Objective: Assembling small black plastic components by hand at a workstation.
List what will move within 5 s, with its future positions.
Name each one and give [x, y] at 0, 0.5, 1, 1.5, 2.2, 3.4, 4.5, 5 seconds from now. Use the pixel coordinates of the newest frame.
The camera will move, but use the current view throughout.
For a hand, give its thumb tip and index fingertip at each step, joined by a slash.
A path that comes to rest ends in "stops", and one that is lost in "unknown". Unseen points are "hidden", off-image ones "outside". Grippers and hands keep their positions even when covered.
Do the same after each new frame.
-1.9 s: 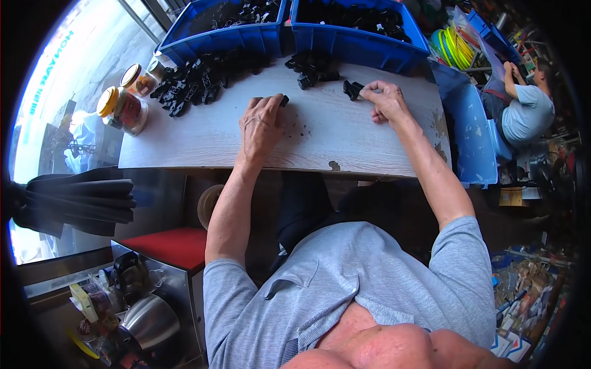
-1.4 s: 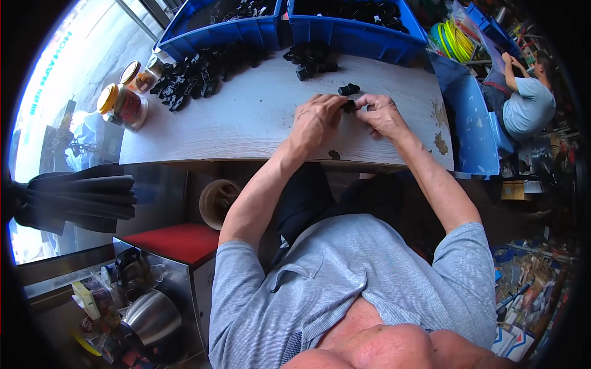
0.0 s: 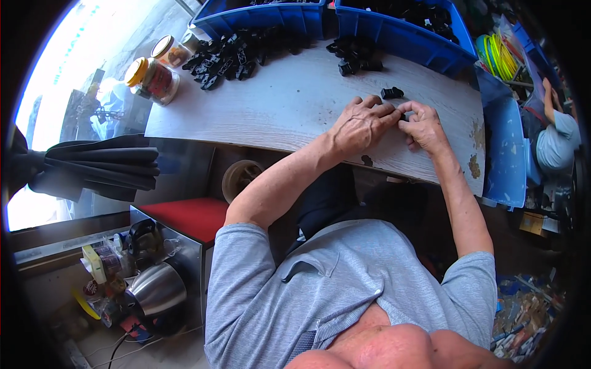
black plastic housing: [404, 116] [393, 111] [395, 106] [465, 103] hidden hidden hidden hidden
black plastic lever insert: hidden hidden [303, 73] [317, 98] [333, 98] [388, 101] hidden hidden
left hand: [384, 124]/[399, 112] [286, 50]/[289, 38] [302, 80]/[303, 70] [319, 99]/[325, 86] [322, 104]/[330, 89] [374, 104]/[391, 94] [342, 81]/[337, 66] [303, 82]/[303, 74]
right hand: [398, 123]/[398, 113] [395, 118]/[399, 111] [395, 113]/[402, 107] [464, 102]/[468, 103] [392, 95]/[394, 91] [393, 109]/[389, 96] [391, 105]/[396, 98] [478, 107]/[480, 109]

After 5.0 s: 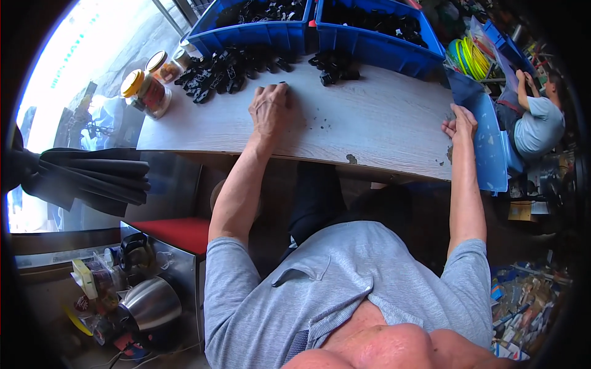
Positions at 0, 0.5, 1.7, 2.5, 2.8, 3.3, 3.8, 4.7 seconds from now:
black plastic lever insert: [283, 85] [317, 96] [335, 95] hidden hidden hidden hidden hidden
black plastic housing: [350, 76] [350, 76] [347, 103] [359, 105] [362, 104] [445, 103] hidden hidden
black plastic lever insert: hidden hidden hidden hidden hidden [295, 80] [290, 79] [315, 83]
left hand: [286, 95]/[285, 87] [311, 108]/[313, 98] [335, 98]/[333, 89] [342, 116]/[358, 98] [295, 76]/[304, 61] [291, 87]/[294, 78] [286, 80]/[281, 82] [311, 87]/[311, 76]
right hand: [449, 103]/[452, 105] [360, 79]/[366, 72] [345, 111]/[352, 111] [354, 112]/[353, 104] [361, 111]/[366, 106] [442, 97]/[445, 100] [364, 88]/[366, 82] [331, 98]/[337, 92]

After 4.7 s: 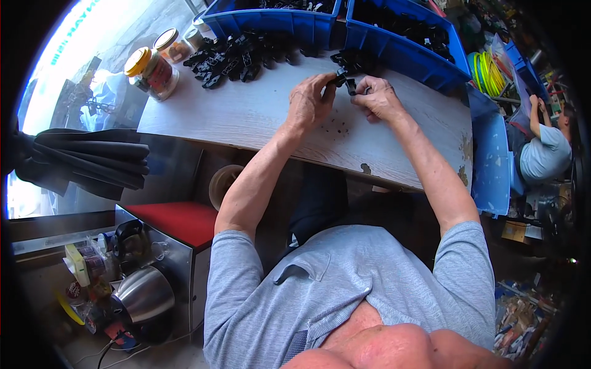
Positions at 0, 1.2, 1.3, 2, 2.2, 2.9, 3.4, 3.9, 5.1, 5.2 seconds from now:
black plastic housing: [352, 87] [362, 94] [363, 93] [363, 92] [380, 95] [469, 119] stops
black plastic lever insert: hidden hidden hidden [309, 77] [310, 86] [315, 88] [330, 89] [334, 90] stops
left hand: [332, 85]/[334, 74] [344, 100]/[359, 90] [344, 100]/[359, 90] [306, 85]/[314, 75] [303, 94]/[308, 83] [316, 100]/[320, 90] [327, 90]/[325, 84] [331, 96]/[336, 84] [328, 92]/[331, 82] [328, 92]/[331, 82]
right hand: [351, 99]/[358, 93] [358, 102]/[356, 92] [357, 102]/[356, 93] [361, 98]/[367, 93] [380, 101]/[384, 98] [440, 102]/[442, 101] [377, 73]/[383, 61] [366, 69]/[373, 56] [377, 80]/[384, 78] [381, 82]/[387, 78]

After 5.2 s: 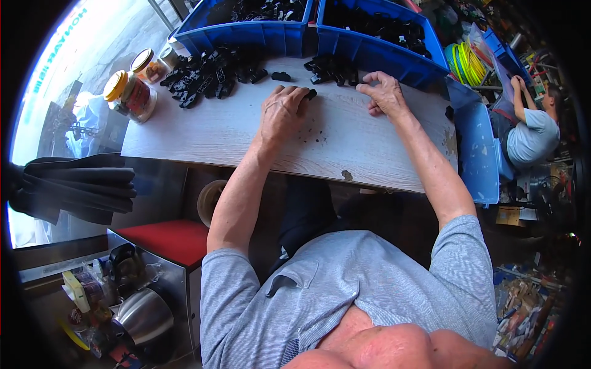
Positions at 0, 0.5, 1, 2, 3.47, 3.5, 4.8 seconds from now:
black plastic lever insert: [310, 94] [309, 93] [307, 93] [346, 102] hidden hidden hidden
black plastic housing: hidden hidden [362, 75] [355, 107] [351, 109] [352, 109] [446, 109]
black plastic lever insert: [281, 77] [281, 77] [281, 77] [281, 77] [281, 77] [281, 77] [303, 88]
left hand: [304, 101]/[306, 91] [303, 100]/[305, 90] [303, 98]/[303, 88] [337, 107]/[343, 96] [318, 102]/[329, 86] [307, 94]/[317, 78] [294, 97]/[296, 85]
right hand: [357, 85]/[364, 81] [351, 78]/[359, 76] [360, 91]/[363, 86] [351, 116]/[352, 106] [351, 116]/[350, 106] [352, 116]/[352, 106] [337, 79]/[342, 80]

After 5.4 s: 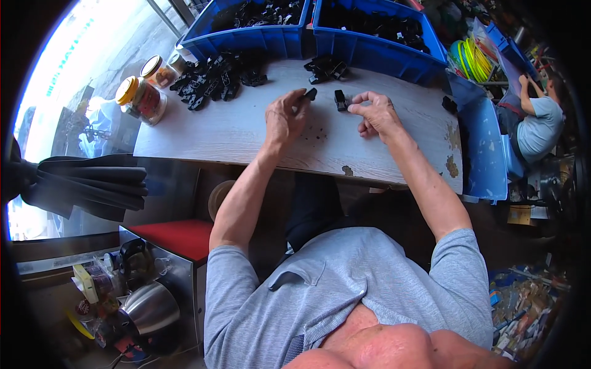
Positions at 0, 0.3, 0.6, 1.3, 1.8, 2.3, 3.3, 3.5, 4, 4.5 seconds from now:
black plastic lever insert: [308, 95] [339, 97] [336, 99] hidden hidden hidden hidden hidden hidden hidden
black plastic lever insert: hidden hidden hidden hidden hidden [278, 87] [305, 99] [313, 97] [347, 104] hidden
black plastic housing: hidden hidden hidden hidden hidden hidden [348, 79] [341, 100] [350, 105] [347, 106]
left hand: [306, 100]/[304, 90] [335, 99]/[335, 89] [331, 103]/[333, 95] [330, 110]/[343, 98] [281, 88]/[281, 71] [275, 97]/[276, 88] [300, 107]/[302, 95] [310, 102]/[312, 92] [335, 110]/[349, 96] [335, 117]/[348, 101]
right hand: [347, 105]/[352, 103] [342, 107]/[343, 106] [343, 106]/[344, 103] [339, 111]/[341, 101] [351, 107]/[357, 100] [425, 94]/[430, 92] [345, 86]/[349, 77] [340, 106]/[343, 98] [346, 112]/[342, 102] [345, 113]/[342, 103]

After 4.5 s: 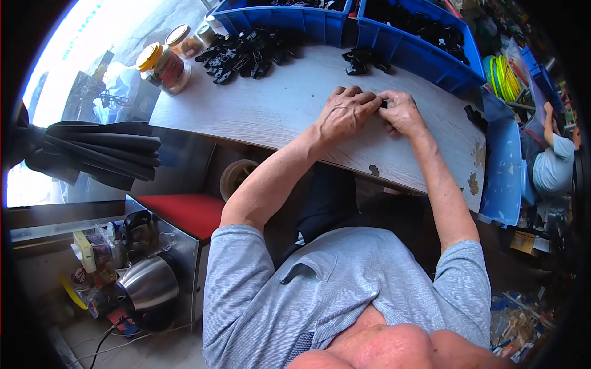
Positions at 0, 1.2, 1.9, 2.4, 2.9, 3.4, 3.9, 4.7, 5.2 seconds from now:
black plastic housing: [383, 103] [405, 92] [462, 113] stops
black plastic lever insert: hidden [330, 81] [381, 81] [350, 95] [343, 86] [372, 97] [373, 107] hidden hidden
black plastic housing: hidden [380, 102] [380, 102] [380, 102] [378, 95] [379, 103] [381, 109] [379, 112] [423, 110]
left hand: [367, 112]/[382, 98] [324, 90]/[327, 80] [375, 82]/[379, 76] [344, 100]/[345, 86] [343, 93]/[342, 81] [366, 99]/[370, 91] [363, 107]/[373, 98] [360, 120]/[379, 106] [301, 60]/[304, 54]
right hand: [377, 110]/[375, 99] [403, 98]/[407, 95] [464, 116]/[465, 115] [404, 108]/[410, 102] [380, 102]/[385, 100] [368, 110]/[370, 105] [368, 116]/[371, 109] [370, 119]/[370, 110] [422, 116]/[425, 113]

